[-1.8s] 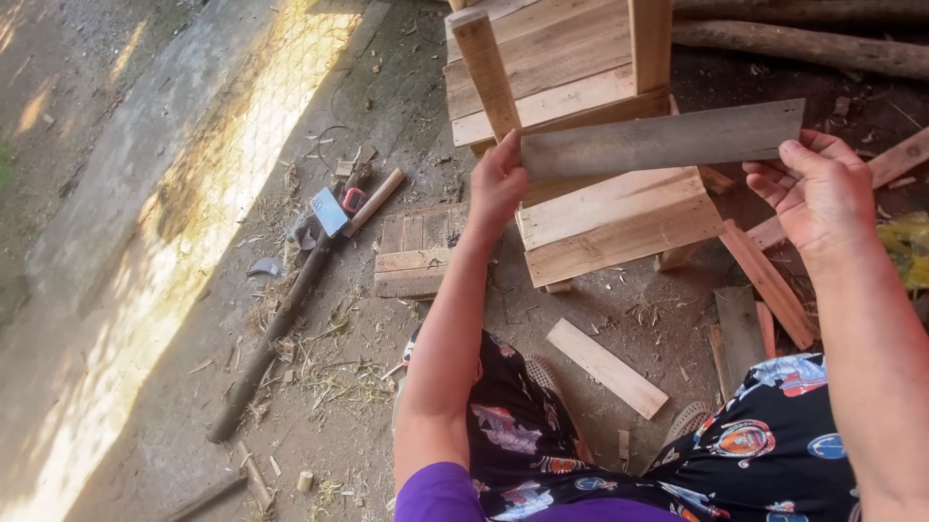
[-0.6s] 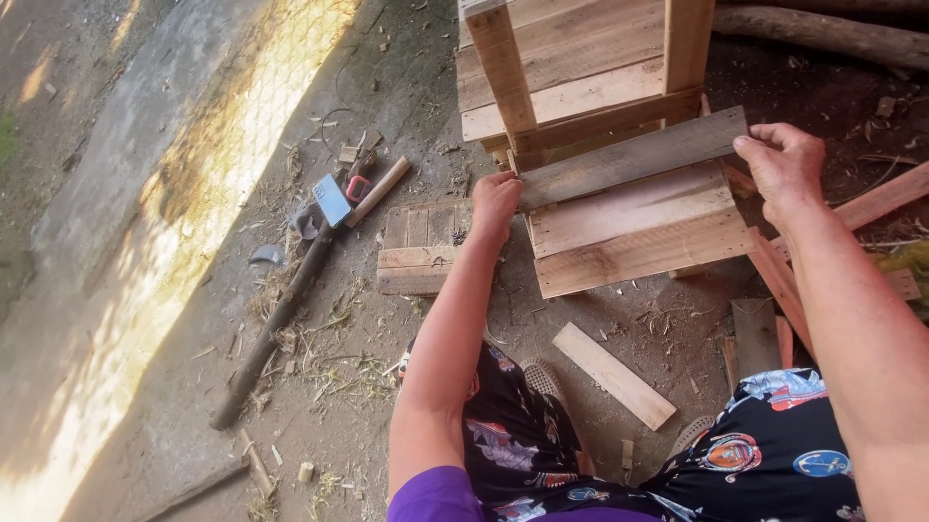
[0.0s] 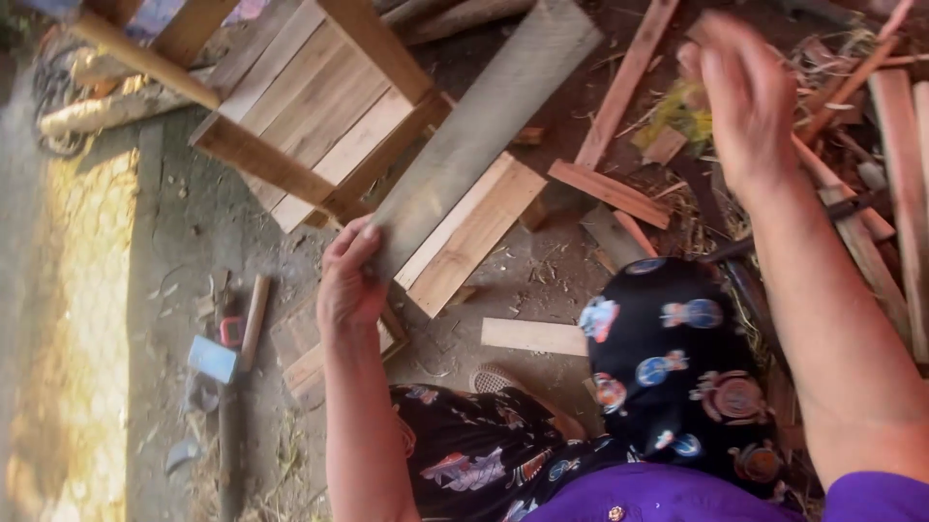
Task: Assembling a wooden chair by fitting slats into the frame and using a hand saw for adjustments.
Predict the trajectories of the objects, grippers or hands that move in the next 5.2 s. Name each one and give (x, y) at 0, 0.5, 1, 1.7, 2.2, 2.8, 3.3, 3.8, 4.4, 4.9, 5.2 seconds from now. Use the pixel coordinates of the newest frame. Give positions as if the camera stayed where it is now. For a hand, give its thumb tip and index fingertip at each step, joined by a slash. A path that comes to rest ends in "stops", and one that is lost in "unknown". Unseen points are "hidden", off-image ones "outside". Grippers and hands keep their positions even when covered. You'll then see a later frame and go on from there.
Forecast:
dark gray weathered wooden slat: (476, 133) (394, 181) (381, 199) (374, 212) (378, 208) (402, 217) (413, 217) (425, 183) (438, 167) stops
tool with a long black metal handle: (813, 220) (813, 220) (813, 220) (752, 208) (752, 195) hidden hidden hidden hidden hidden hidden
left hand: (372, 231)/(374, 219) (331, 282)/(331, 272) (328, 303)/(325, 294) (322, 308)/(322, 299) (324, 309)/(320, 302) (338, 305)/(335, 299) (346, 292)/(343, 287) (356, 236)/(357, 232) (371, 220)/(371, 213) (370, 234)/(367, 224) (369, 238)/(364, 228)
right hand: (712, 70)/(710, 38) (737, 315)/(766, 305) (745, 312)/(775, 298) (695, 260)/(722, 251) (695, 233)/(718, 238) (749, 248)/(769, 247) (763, 241)/(781, 238) (744, 136)/(760, 112) (511, 97)/(514, 98) (508, 104)/(513, 103) (498, 105)/(503, 103)

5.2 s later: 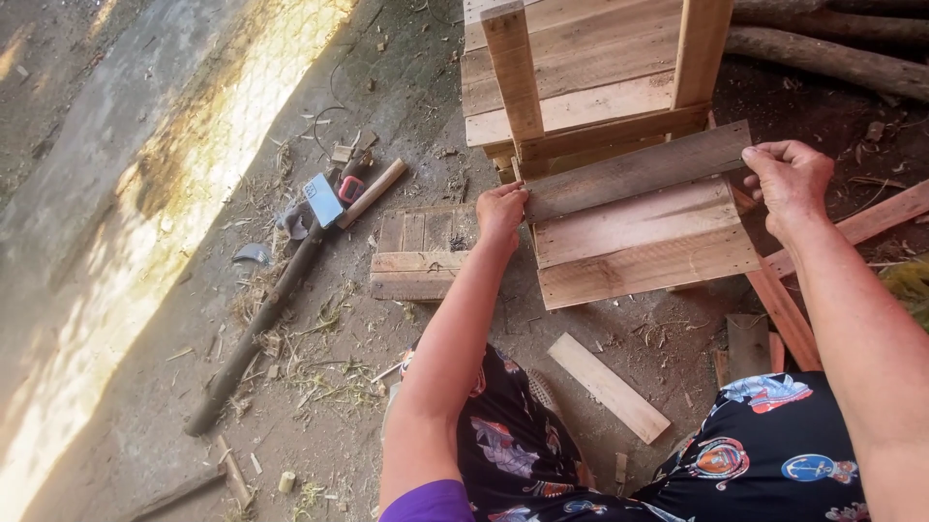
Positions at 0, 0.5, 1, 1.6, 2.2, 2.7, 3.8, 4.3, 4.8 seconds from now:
left hand: (525, 193)/(525, 180) (526, 192)/(523, 180) (526, 196)/(525, 190) (525, 197)/(523, 188) (525, 198)/(519, 188) (513, 202)/(522, 188) (525, 207)/(514, 190) (525, 207)/(512, 192) (521, 207)/(495, 181)
right hand: (746, 153)/(752, 153) (747, 154)/(751, 154) (747, 155)/(752, 154) (746, 160)/(752, 161) (745, 162)/(751, 163) (746, 159)/(749, 160) (743, 157)/(745, 154) (732, 167)/(739, 154) (735, 158)/(743, 143)

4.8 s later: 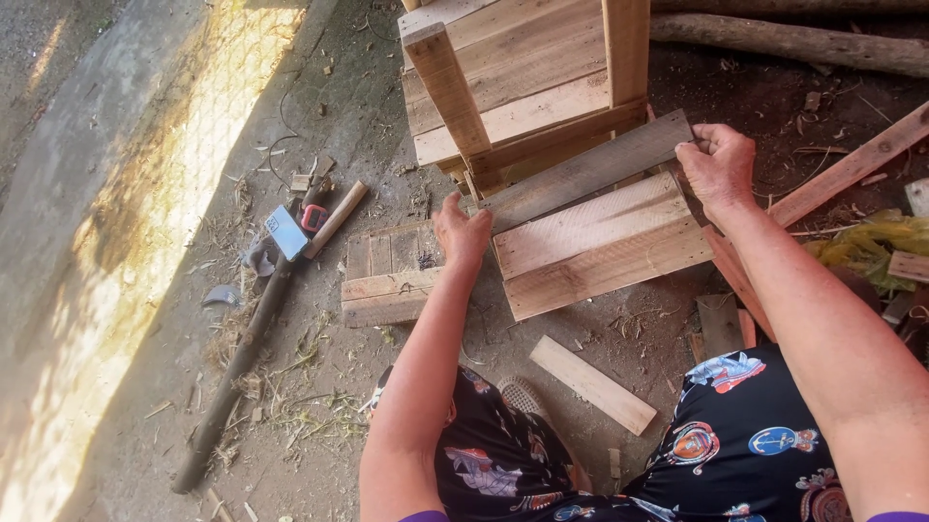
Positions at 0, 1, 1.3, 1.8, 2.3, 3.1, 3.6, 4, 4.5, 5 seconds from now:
dark gray weathered wooden slat: (588, 171) (577, 172) (601, 200) (629, 301) (684, 327) (771, 288) (292, 429) (329, 366) (329, 341) (329, 333)
hand saw with black and white handle: hidden hidden hidden (841, 445) (841, 445) hidden hidden (459, 291) (379, 288) (370, 296)
left hand: (482, 218)/(453, 195) (651, 168)/(605, 126) (674, 203)/(626, 178) (693, 332)/(644, 287) (778, 359)/(738, 321) (903, 344)/(891, 305) (373, 368)/(328, 364) (382, 321)/(357, 324) (360, 291)/(339, 295) (359, 286)/(343, 280)
right hand: (682, 146)/(688, 130) (676, 162)/(693, 127) (702, 197)/(724, 159) (913, 431)/outside (790, 501)/(842, 512) (768, 505)/(786, 490) (685, 423)/(684, 371) (537, 377)/(530, 333) (443, 348)/(440, 316) (424, 338)/(418, 310)

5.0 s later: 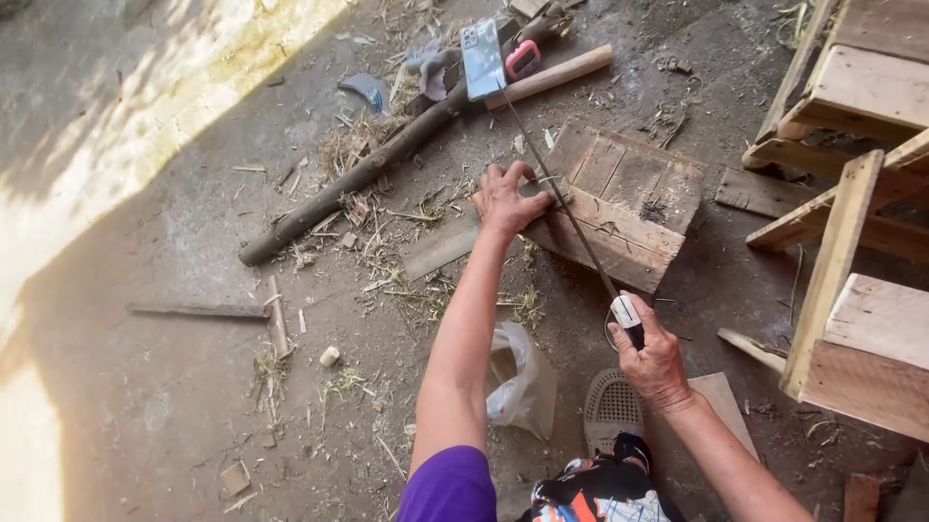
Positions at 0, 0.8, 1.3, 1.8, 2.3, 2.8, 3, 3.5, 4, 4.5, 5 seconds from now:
hand saw with black and white handle: (581, 236) (577, 237) (574, 235) (575, 234) (575, 232) (568, 215) (568, 218) (576, 226) (574, 224) (571, 235) (575, 239)
left hand: (549, 200)/(531, 179) (542, 189)/(532, 178) (532, 177)/(523, 179) (524, 177)/(522, 184) (528, 176)/(523, 183) (530, 177)/(525, 185) (530, 175)/(527, 187) (539, 188)/(529, 193) stops
right hand: (611, 324)/(626, 289) (606, 317)/(614, 286) (604, 312)/(613, 279) (603, 312)/(611, 279) (602, 313)/(609, 283) (596, 298)/(607, 268) (594, 300)/(600, 277) (603, 319)/(613, 287) (596, 323)/(607, 293) (598, 334)/(608, 303) (599, 338)/(611, 309)

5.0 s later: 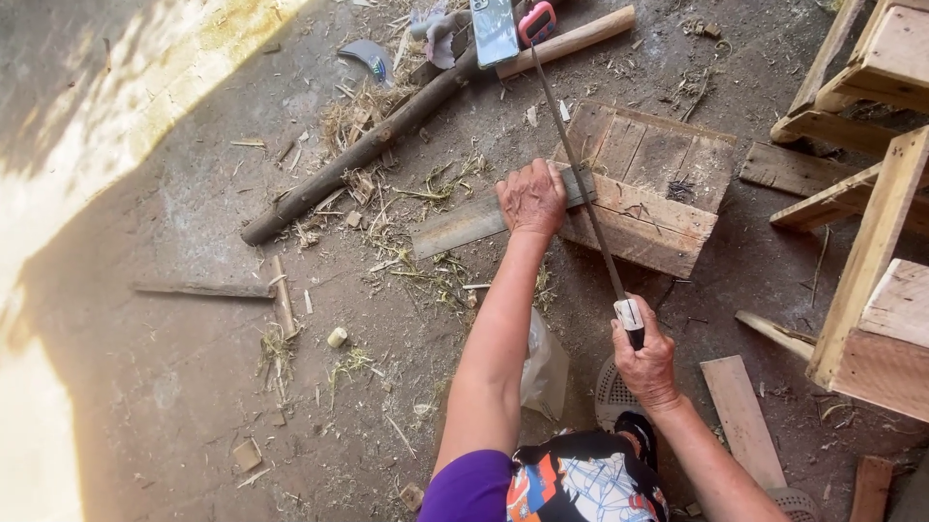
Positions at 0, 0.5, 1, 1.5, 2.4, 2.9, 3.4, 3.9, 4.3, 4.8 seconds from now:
hand saw with black and white handle: (594, 222) (585, 203) (585, 193) (586, 189) (604, 257) (603, 252) (595, 241) (606, 244) stops
left hand: (551, 164)/(545, 179) (551, 166)/(545, 177) (552, 163)/(546, 173) (552, 167)/(545, 178) (551, 166)/(544, 177) (551, 163)/(543, 174) (550, 166)/(545, 180) (551, 165)/(546, 180) (555, 161)/(544, 160) (554, 167)/(539, 154)
right hand: (616, 325)/(629, 295) (611, 302)/(621, 273) (608, 287)/(618, 259) (605, 285)/(616, 259) (622, 352)/(637, 323) (623, 344)/(636, 312) (619, 329)/(628, 299) (627, 338)/(637, 309) stops

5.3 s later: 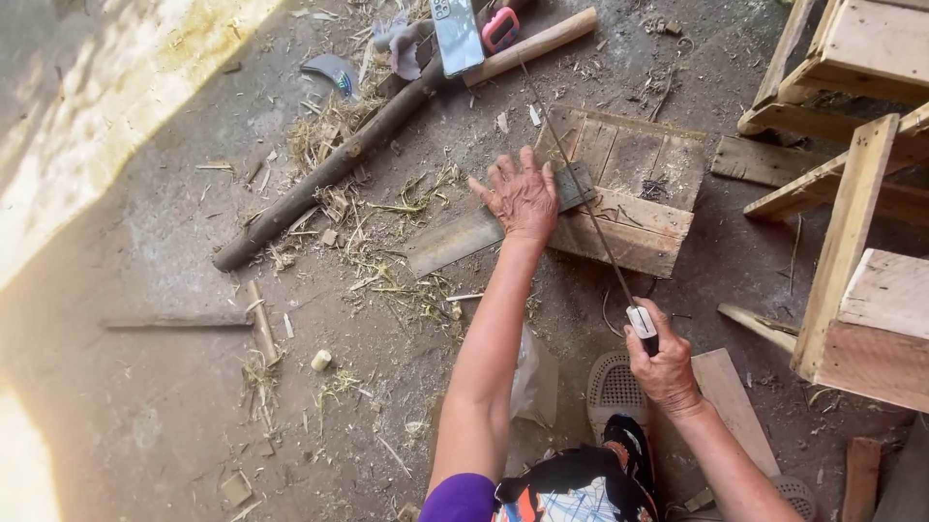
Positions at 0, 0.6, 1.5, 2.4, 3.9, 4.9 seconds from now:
hand saw with black and white handle: (599, 235) (601, 238) (589, 209) (586, 199) (583, 214) (595, 236)
left hand: (546, 167)/(523, 148) (537, 165)/(521, 167) stops
right hand: (630, 329)/(638, 298) (629, 327)/(639, 297) (618, 297)/(624, 272) (612, 287)/(623, 260) (608, 305)/(620, 277) (619, 324)/(630, 296)

